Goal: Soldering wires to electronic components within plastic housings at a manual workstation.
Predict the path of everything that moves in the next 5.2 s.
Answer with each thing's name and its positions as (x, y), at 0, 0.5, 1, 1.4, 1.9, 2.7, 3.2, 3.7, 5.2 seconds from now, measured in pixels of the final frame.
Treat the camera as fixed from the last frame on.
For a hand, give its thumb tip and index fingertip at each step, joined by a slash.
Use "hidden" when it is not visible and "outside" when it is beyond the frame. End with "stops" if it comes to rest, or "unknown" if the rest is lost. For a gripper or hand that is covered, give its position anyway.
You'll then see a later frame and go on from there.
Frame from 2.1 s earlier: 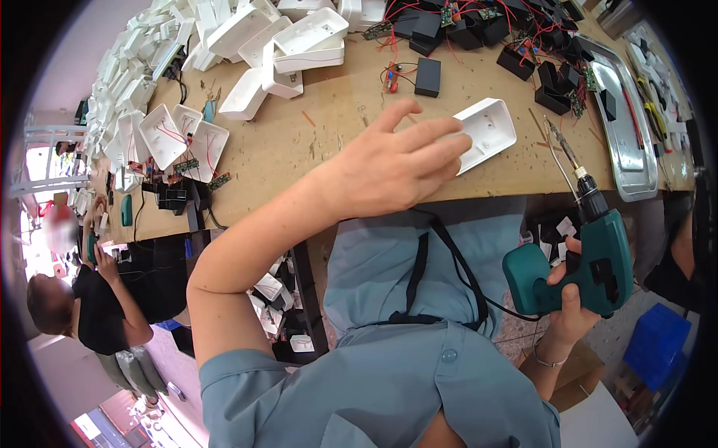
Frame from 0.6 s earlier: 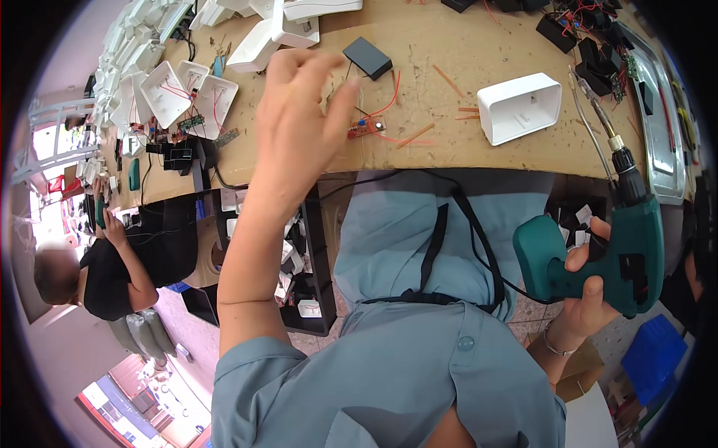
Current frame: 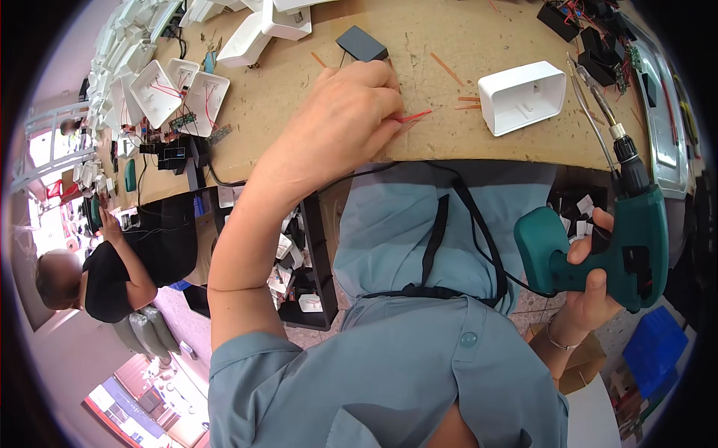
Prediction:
green soldering gun: (628, 237) (610, 156) (575, 138) (618, 178) (623, 258) (601, 239) (596, 227) stops
white plastic housing: (522, 97) (522, 97) (522, 97) (522, 97) (522, 97) (496, 87) stops
black module with circuit board and red wires: (362, 46) (369, 74) (379, 85) (388, 100) stops
left hand: (396, 124)/(393, 107) (438, 123)/(450, 111) (466, 137)/(475, 128) (493, 145)/(496, 139) (492, 132)/(495, 128) (490, 95)/(488, 97) (502, 95)/(496, 94) stops
right hand: (598, 270)/(629, 212) (627, 177)/(609, 116) (596, 155)/(560, 98) (628, 217)/(603, 144) (603, 303)/(613, 229) (570, 286)/(589, 226) (565, 268)/(587, 210) (560, 260)/(586, 208) (555, 265)/(578, 227)

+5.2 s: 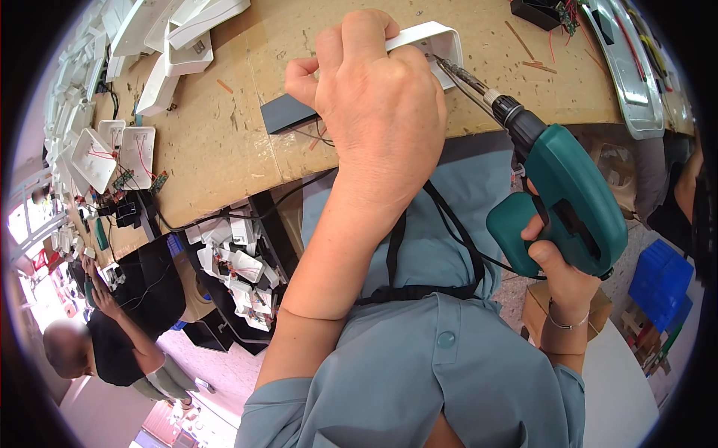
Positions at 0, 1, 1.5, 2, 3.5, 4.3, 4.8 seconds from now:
green soldering gun: (564, 190) (566, 193) (583, 212) (588, 218) (581, 189) (579, 169) (583, 174)
right hand: (524, 246)/(545, 196) (525, 251)/(549, 200) (542, 272)/(565, 189) (552, 273)/(573, 194) (545, 244)/(565, 167) (545, 225)/(560, 159) (544, 236)/(563, 172)

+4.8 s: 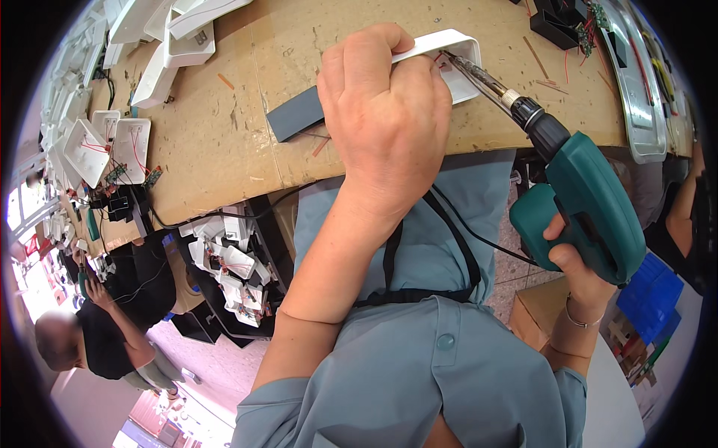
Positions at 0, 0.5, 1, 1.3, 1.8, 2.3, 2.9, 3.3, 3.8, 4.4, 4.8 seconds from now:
green soldering gun: (587, 199) (589, 204) (584, 201) (586, 212) (600, 230) (611, 233) (596, 257) (578, 231) (572, 214) stops
white plastic housing: (431, 67) (431, 67) (431, 68) (428, 66) (425, 64) (359, 34) (414, 82) stops
black module with circuit board and red wires: (295, 115) (295, 115) (296, 115) (294, 114) (296, 116) (365, 114) (289, 118) stops
right hand: (543, 257)/(567, 195) (545, 259)/(576, 182) (546, 252)/(576, 182) (541, 266)/(574, 189) (555, 281)/(582, 203) (578, 288)/(604, 210) (554, 306)/(582, 224) (537, 279)/(565, 203) (529, 266)/(561, 194) (529, 265)/(563, 203) (520, 266)/(555, 211)

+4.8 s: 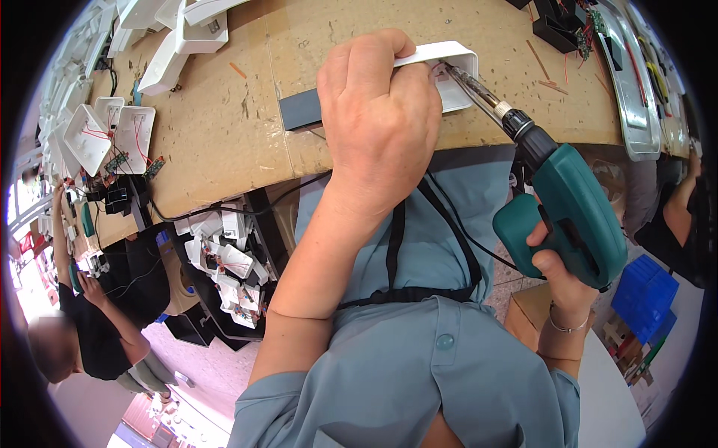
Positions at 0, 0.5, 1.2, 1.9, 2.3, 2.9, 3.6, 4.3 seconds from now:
green soldering gun: (572, 206) (569, 213) (595, 236) (604, 208) (604, 201) (602, 188) (604, 173) (617, 196)
white plastic housing: (427, 78) (427, 77) (419, 59) (28, 193) (69, 182) hidden hidden hidden
black module with circuit board and red wires: (304, 110) (303, 111) (291, 106) (59, 212) (83, 203) hidden hidden hidden
white plastic housing with plug prongs: hidden hidden hidden (206, 23) (206, 23) (206, 23) (207, 43) (222, 72)
left hand: (420, 80)/(419, 76) (419, 80)/(416, 73) (409, 60)/(401, 51) (27, 202)/(26, 195) (68, 185)/(70, 182) (38, 179)/(37, 172) (128, 32)/(131, 5) (434, 80)/(438, 27)
right hand: (526, 256)/(557, 203) (521, 263)/(543, 218) (550, 285)/(570, 209) (581, 243)/(603, 183) (580, 235)/(600, 177) (580, 231)/(598, 159) (587, 215)/(599, 147) (600, 233)/(612, 172)

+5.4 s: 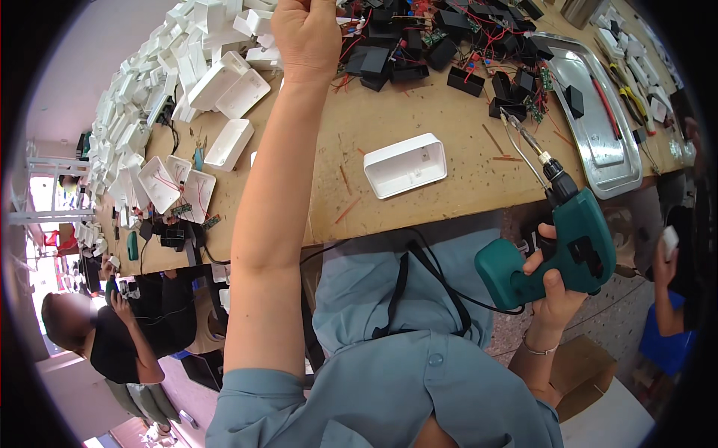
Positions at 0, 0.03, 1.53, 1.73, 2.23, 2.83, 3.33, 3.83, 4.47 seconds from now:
green soldering gun: (570, 239) (570, 239) (430, 188) (447, 186) (477, 178) (485, 192) (509, 191) (511, 197) (518, 282)
black module with circuit board and red wires: hidden hidden (342, 222) (360, 225) (343, 212) (315, 202) (304, 203) (313, 206) (314, 203)
left hand: outside outside (316, 198)/(322, 192) (348, 183)/(354, 173) (304, 181)/(310, 172) (405, 201)/(409, 190) (396, 195)/(395, 190) (410, 199)/(408, 193) (407, 167)/(402, 165)
right hand: (553, 271)/(572, 220) (553, 271)/(572, 219) (454, 195)/(379, 168) (448, 211)/(419, 169) (495, 215)/(439, 162) (516, 217)/(469, 159) (527, 219)/(486, 164) (534, 212)/(493, 160) (486, 321)/(513, 265)

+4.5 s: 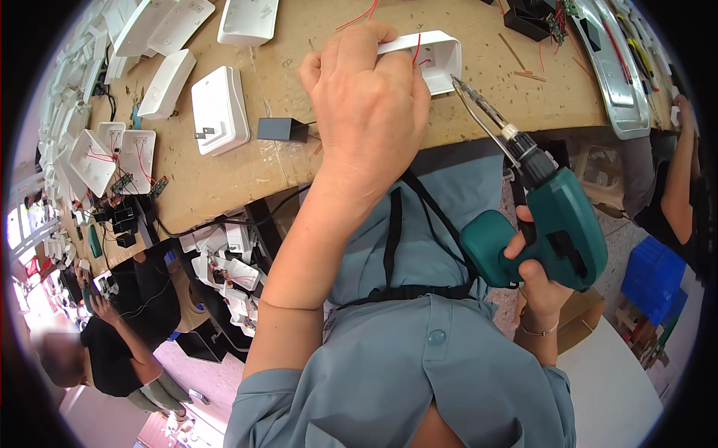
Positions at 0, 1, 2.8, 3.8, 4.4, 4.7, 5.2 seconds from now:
green soldering gun: (555, 222) (543, 190) (551, 197) (552, 196) (583, 229) (591, 224) (593, 222)
left hand: (410, 73)/(403, 71) (417, 71)/(411, 66) (423, 52)/(412, 48) (432, 54)/(420, 50) (420, 85)/(413, 66) (430, 101)/(444, 73) (427, 99)/(441, 79)
right hand: (525, 269)/(543, 199) (503, 236)/(524, 189) (512, 248)/(542, 181) (517, 247)/(542, 178) (554, 273)/(571, 202) (567, 265)/(586, 195) (569, 264)/(587, 194)

